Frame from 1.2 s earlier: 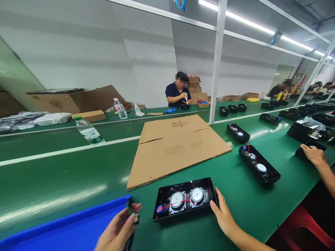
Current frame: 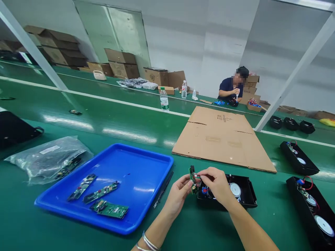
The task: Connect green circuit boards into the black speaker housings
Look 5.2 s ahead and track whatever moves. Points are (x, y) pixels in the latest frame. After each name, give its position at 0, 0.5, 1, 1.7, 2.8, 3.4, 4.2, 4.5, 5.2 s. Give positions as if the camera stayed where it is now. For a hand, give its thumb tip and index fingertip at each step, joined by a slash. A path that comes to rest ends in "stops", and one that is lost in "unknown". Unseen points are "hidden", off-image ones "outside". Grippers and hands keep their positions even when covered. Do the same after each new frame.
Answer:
green circuit board: (193, 179) (193, 183) (193, 183) (196, 182) (215, 177) (213, 176) (214, 178) stops
left hand: (195, 180)/(197, 175) (194, 179)/(198, 183) (194, 179)/(199, 182) (200, 186)/(200, 182) (219, 180)/(220, 176) (216, 180)/(219, 178) (218, 182)/(222, 180) (222, 180)/(223, 178) (220, 186)/(216, 179)
right hand: (200, 175)/(196, 176) (200, 178)/(196, 182) (200, 179)/(196, 183) (200, 179)/(197, 181) (225, 175)/(223, 177) (219, 183)/(219, 187) (219, 182)/(218, 183) (218, 183)/(219, 185) (223, 197)/(219, 183)

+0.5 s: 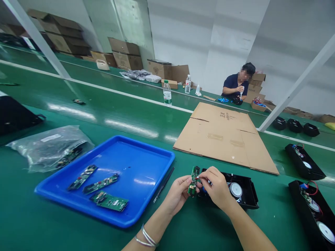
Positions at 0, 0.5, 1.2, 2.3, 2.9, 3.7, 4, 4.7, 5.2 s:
green circuit board: (194, 181) (194, 180) (197, 180) (217, 176) (215, 175) (216, 177) (216, 178) (216, 179) (218, 177)
left hand: (196, 177)/(199, 181) (196, 177)/(200, 180) (201, 185)/(201, 180) (221, 180)/(222, 176) (218, 179)/(221, 177) (219, 182)/(224, 179) (224, 180)/(226, 178) (221, 185)/(217, 178) (224, 182)/(218, 175)
right hand: (201, 176)/(197, 180) (202, 177)/(197, 181) (202, 178)/(198, 179) (227, 174)/(225, 176) (220, 182)/(220, 186) (221, 181)/(219, 182) (219, 182)/(220, 184) (224, 196)/(220, 182) (229, 182)/(228, 180)

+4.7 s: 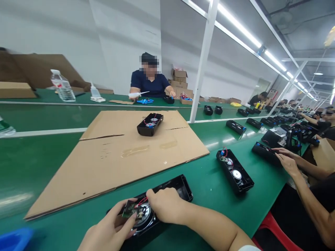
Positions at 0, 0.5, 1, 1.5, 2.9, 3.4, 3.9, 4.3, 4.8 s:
black speaker housing: (153, 209) (153, 209) (153, 209) (153, 209) (148, 212) (193, 132) (204, 135) (211, 136) (211, 136)
black speaker housing: (150, 124) (150, 124) (150, 124) (150, 124) (150, 124) (150, 124) (150, 124) (148, 123) (133, 152)
green circuit board: (129, 209) (128, 206) (130, 204) (131, 204) (121, 212) hidden hidden hidden hidden
left hand: (136, 213)/(135, 205) (136, 208)/(133, 202) (135, 207)/(137, 199) (135, 207)/(138, 200) (136, 205)/(129, 207) (133, 192)/(134, 197) (131, 194)/(136, 200) (134, 197)/(140, 197) (106, 197)/(110, 194)
right hand: (157, 215)/(149, 202) (156, 196)/(155, 193) (148, 205)/(144, 211) (146, 207)/(147, 211) (168, 225)/(146, 191) (191, 139)/(198, 128) (187, 129)/(188, 123) (134, 135)/(137, 130) (143, 156)/(140, 156)

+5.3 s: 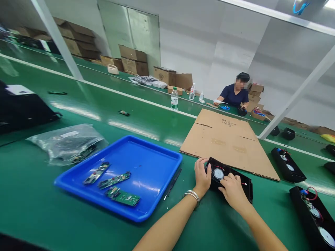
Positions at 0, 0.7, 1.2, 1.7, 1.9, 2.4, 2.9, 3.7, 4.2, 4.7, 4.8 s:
green circuit board: (115, 181) (122, 177) (201, 163) (200, 174) (203, 172) (199, 162) (205, 169) (205, 175) (216, 176) (216, 171) (215, 171)
left hand: (208, 165)/(209, 161) (130, 178)/(132, 176) (206, 155)/(204, 154) (207, 164)/(201, 163) (206, 163)/(204, 160) (204, 164)/(199, 157) (209, 170)/(206, 162) (212, 169)/(209, 167) (226, 179)/(219, 171) (223, 173)/(220, 164) (222, 172)/(219, 162)
right hand: (221, 186)/(221, 188) (210, 176)/(208, 166) (222, 159)/(218, 156) (210, 173)/(208, 178) (209, 174)/(208, 180) (209, 177)/(208, 183) (212, 172)/(210, 179) (215, 172)/(210, 172) (223, 187)/(220, 190) (223, 176)/(222, 180) (221, 177)/(221, 182)

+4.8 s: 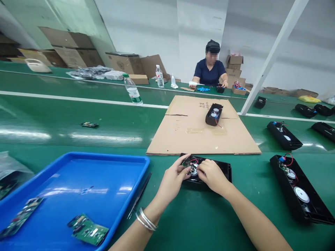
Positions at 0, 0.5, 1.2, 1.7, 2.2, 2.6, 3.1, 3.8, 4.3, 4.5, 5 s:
green circuit board: (189, 166) (189, 166) (191, 167) (189, 167) (186, 164) (191, 166) (192, 167) (193, 167) (195, 173) stops
left hand: (193, 167)/(191, 155) (195, 169)/(195, 163) (197, 169)/(198, 165) (196, 167)/(193, 165) (193, 164)/(189, 164) (196, 167)/(193, 166) (196, 168)/(195, 167) (195, 169)/(196, 169) (200, 176)/(197, 168) (199, 175)/(199, 169) (199, 176)/(198, 173)
right hand: (197, 170)/(198, 175) (197, 171)/(198, 177) (196, 170)/(197, 171) (218, 180)/(219, 180) (202, 174)/(199, 177) (200, 170)/(198, 174) (199, 170)/(199, 176) (197, 172)/(196, 171) (206, 171)/(196, 168) (206, 169)/(198, 170) (204, 170)/(200, 173)

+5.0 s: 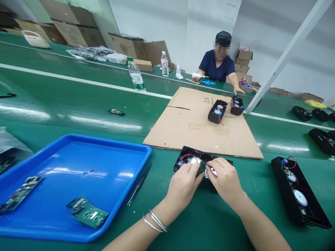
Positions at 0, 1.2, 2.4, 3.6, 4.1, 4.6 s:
black speaker housing: (217, 112) (217, 112) (217, 112) (199, 179) (193, 178) (194, 175)
green circuit board: (202, 168) (194, 163) hidden hidden hidden hidden
green circuit board: (117, 112) (117, 112) (117, 112) (117, 112) (132, 111) (135, 112)
left hand: (202, 171)/(201, 168) (198, 164)/(195, 154) (189, 160)/(185, 152) (135, 162)/(140, 144) (141, 120)/(141, 114) (145, 117)/(142, 116)
right hand: (208, 165)/(203, 168) (206, 192)/(204, 153) (234, 117)/(235, 110) (198, 187)/(198, 190) (187, 180)/(187, 188) (184, 182)/(183, 189)

